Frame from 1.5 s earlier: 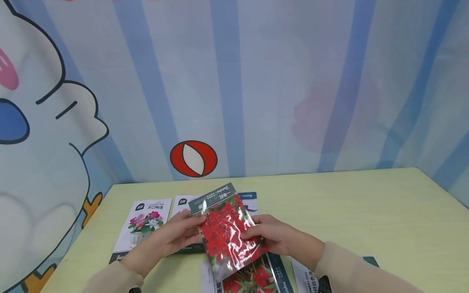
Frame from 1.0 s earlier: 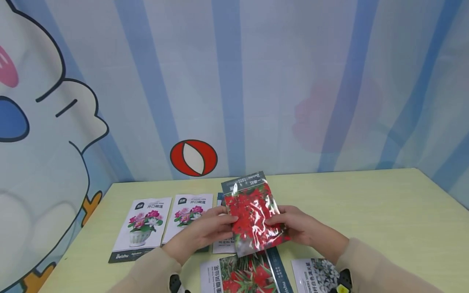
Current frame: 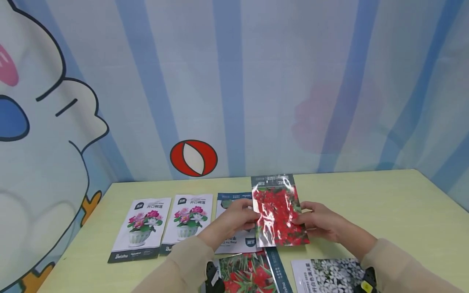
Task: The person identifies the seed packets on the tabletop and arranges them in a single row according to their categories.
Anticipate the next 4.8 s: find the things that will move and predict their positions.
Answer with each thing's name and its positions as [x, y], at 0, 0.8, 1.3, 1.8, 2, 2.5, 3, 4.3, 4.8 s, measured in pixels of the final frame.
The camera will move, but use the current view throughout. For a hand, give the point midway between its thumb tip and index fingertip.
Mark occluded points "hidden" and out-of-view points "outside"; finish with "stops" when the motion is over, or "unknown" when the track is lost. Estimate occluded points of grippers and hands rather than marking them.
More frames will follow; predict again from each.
red salvia seed packet: [279, 210] [286, 210] [287, 217] stops
red balsam seed packet with green leaves: [246, 277] [246, 277] [246, 277] [246, 277] [246, 277] [246, 277] [246, 277] [243, 277] [234, 278]
left hand: [257, 205] [264, 206] [264, 209] [261, 208] [259, 207] [240, 215] [204, 241] [203, 262] [206, 263]
right hand: [287, 209] [299, 210] [301, 214] [300, 214] [298, 214] [289, 230] [281, 240] [277, 243] [269, 248]

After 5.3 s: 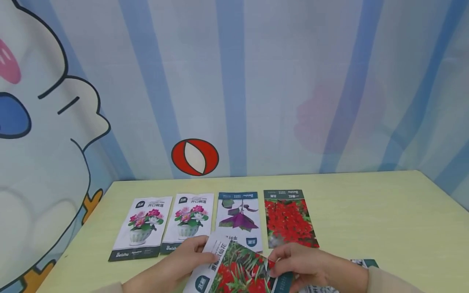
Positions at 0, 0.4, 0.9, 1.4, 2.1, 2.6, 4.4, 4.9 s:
red balsam seed packet with green leaves: [238, 273] [251, 270] [265, 246] [283, 221] [303, 209] [315, 207] [339, 215] [338, 217]
left hand: [222, 242] [238, 232] [237, 216] [262, 217] [283, 218] [291, 215] [312, 219] [312, 219]
right hand: [265, 260] [262, 258] [271, 233] [288, 214] [307, 205] [323, 204] unknown

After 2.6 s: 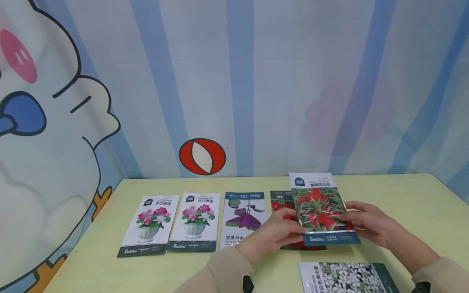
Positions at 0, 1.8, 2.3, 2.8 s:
red balsam seed packet with green leaves: [322, 208] [347, 218] stops
left hand: [298, 216] [320, 221] [320, 221] [297, 230]

